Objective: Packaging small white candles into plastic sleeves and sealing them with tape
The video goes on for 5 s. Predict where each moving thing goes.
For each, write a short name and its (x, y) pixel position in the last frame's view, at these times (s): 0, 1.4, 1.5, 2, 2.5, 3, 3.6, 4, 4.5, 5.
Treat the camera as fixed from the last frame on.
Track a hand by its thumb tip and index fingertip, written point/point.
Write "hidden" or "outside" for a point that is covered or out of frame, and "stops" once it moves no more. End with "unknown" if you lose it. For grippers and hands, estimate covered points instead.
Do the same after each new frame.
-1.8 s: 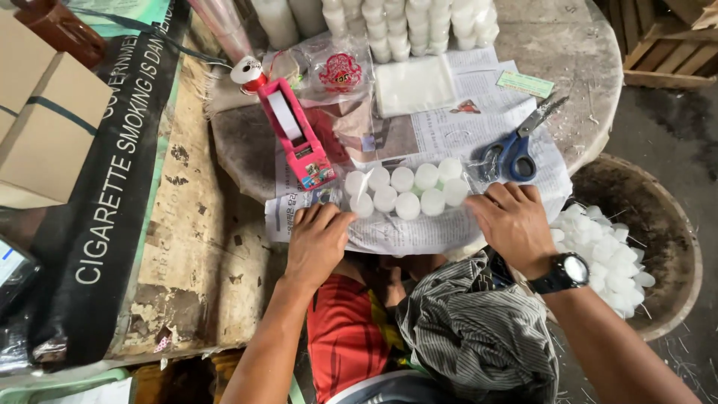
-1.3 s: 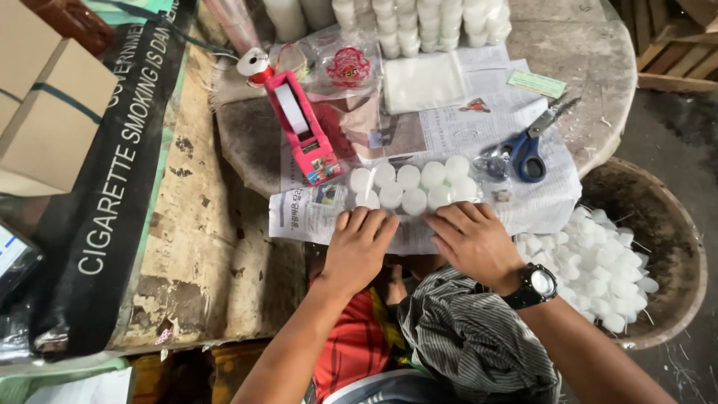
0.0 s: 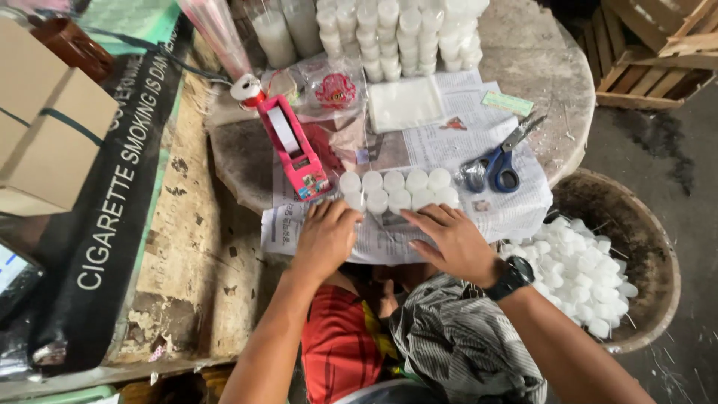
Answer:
left hand: (352, 227)/(358, 221) (354, 226)/(356, 225) (353, 225)/(353, 224) (358, 230)/(360, 224) (364, 232)/(374, 220) (348, 229)/(352, 223) (355, 219)/(356, 210) (358, 225)/(354, 210) (351, 207)/(349, 209) (359, 219)/(357, 209)
right hand: (411, 242)/(402, 214) (454, 196)/(455, 172) (456, 195)/(456, 173) (443, 225)/(443, 217) (441, 228)/(433, 216) (449, 217)/(449, 216) (442, 208)/(439, 198) stops

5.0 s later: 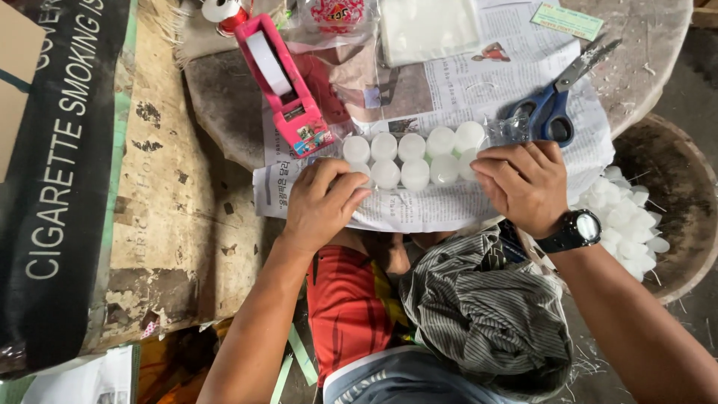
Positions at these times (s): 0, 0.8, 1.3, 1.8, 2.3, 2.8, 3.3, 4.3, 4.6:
left hand: (368, 189)/(364, 175) (366, 183)/(364, 176) (362, 178)/(361, 176) (363, 175)/(363, 171) (356, 164)/(353, 166) (361, 172)/(350, 165) stops
right hand: (477, 173)/(473, 166) (466, 178)/(473, 173) (482, 181)/(472, 174) (479, 180)/(478, 173) (485, 176)/(483, 170) (489, 164)/(477, 161) (495, 180)/(482, 175) (504, 184)/(484, 179) (505, 185)/(484, 178)

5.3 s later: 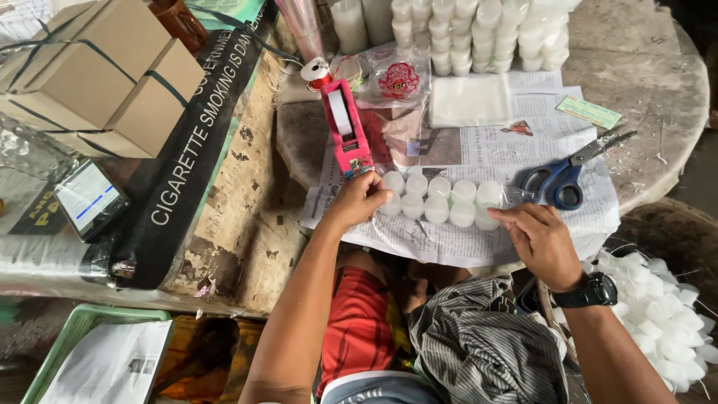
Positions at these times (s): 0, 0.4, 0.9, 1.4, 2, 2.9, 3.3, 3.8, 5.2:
left hand: (388, 196)/(383, 194) (386, 196)/(378, 193) (338, 132)/(330, 148) (332, 139)/(330, 137) (353, 159)/(354, 164) (387, 208)/(386, 210) (386, 199)/(385, 199) (388, 191)/(379, 198) (391, 194)/(383, 198)

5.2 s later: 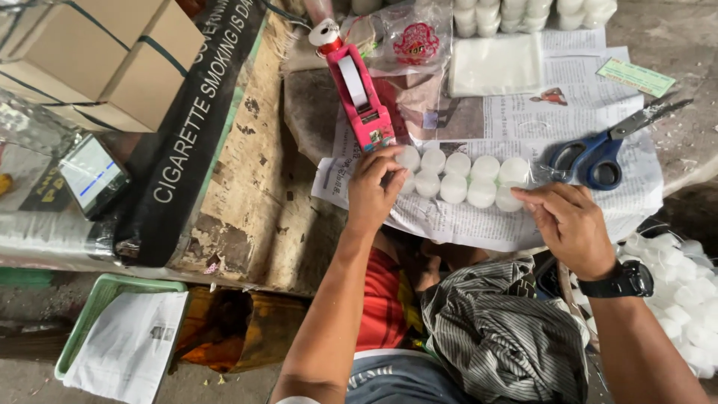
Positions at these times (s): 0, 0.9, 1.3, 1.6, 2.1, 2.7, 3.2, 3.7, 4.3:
left hand: (407, 169)/(398, 173) (405, 160)/(410, 143) (366, 138)/(373, 141) (366, 136)/(354, 119) (349, 100)/(350, 102) (355, 132)/(364, 129) (353, 176)/(360, 174) (445, 203)/(449, 187) (454, 199)/(462, 202)

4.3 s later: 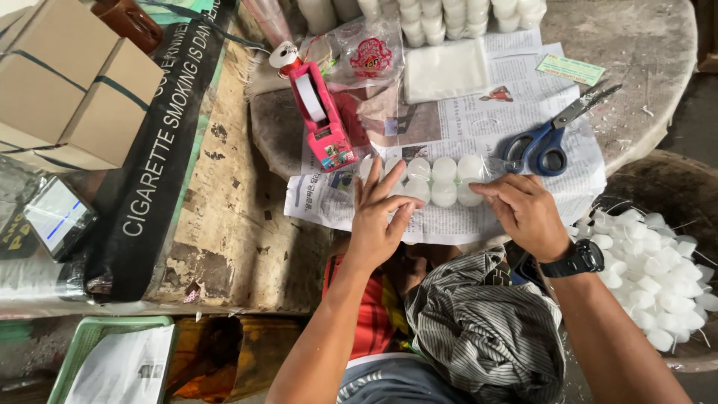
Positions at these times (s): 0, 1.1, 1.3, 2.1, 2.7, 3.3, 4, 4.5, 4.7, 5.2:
left hand: (413, 203)/(422, 205) (413, 185)/(407, 182) (413, 178)/(407, 175) (421, 170)/(412, 169) (421, 171)/(412, 161) (391, 205)/(397, 176) (316, 119)/(317, 125) (301, 137)/(291, 121) (323, 148)/(328, 143) (315, 172)/(314, 171)

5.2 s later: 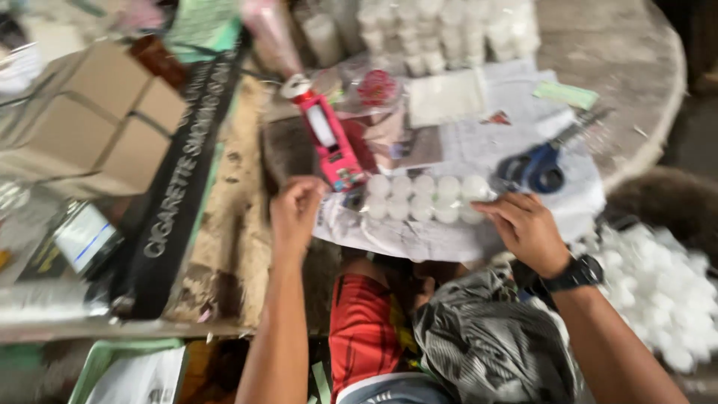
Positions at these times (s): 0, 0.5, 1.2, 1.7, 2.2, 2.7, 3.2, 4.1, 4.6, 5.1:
clear plastic sleeve of small white candles: (423, 198) (431, 196) (431, 197) (428, 200) (426, 200) (425, 201) (425, 200) (420, 203) (420, 204) (440, 205)
left hand: (325, 189)/(324, 188) (478, 212)/(482, 212) (474, 212)/(475, 208) (473, 216)/(469, 210) (470, 206)/(464, 207) (469, 205)/(462, 204) (466, 199)/(461, 196) (443, 191)/(444, 183) (430, 242)/(410, 197) (402, 185)/(408, 165)
right hand: (488, 213)/(476, 208) (496, 213)/(488, 211) (494, 213)/(484, 210) (492, 217)/(481, 213) (491, 218)/(484, 214) (489, 216)/(481, 211) (488, 219)/(483, 213) (485, 217)/(468, 200) (491, 226)/(471, 203) (448, 270)/(459, 224)

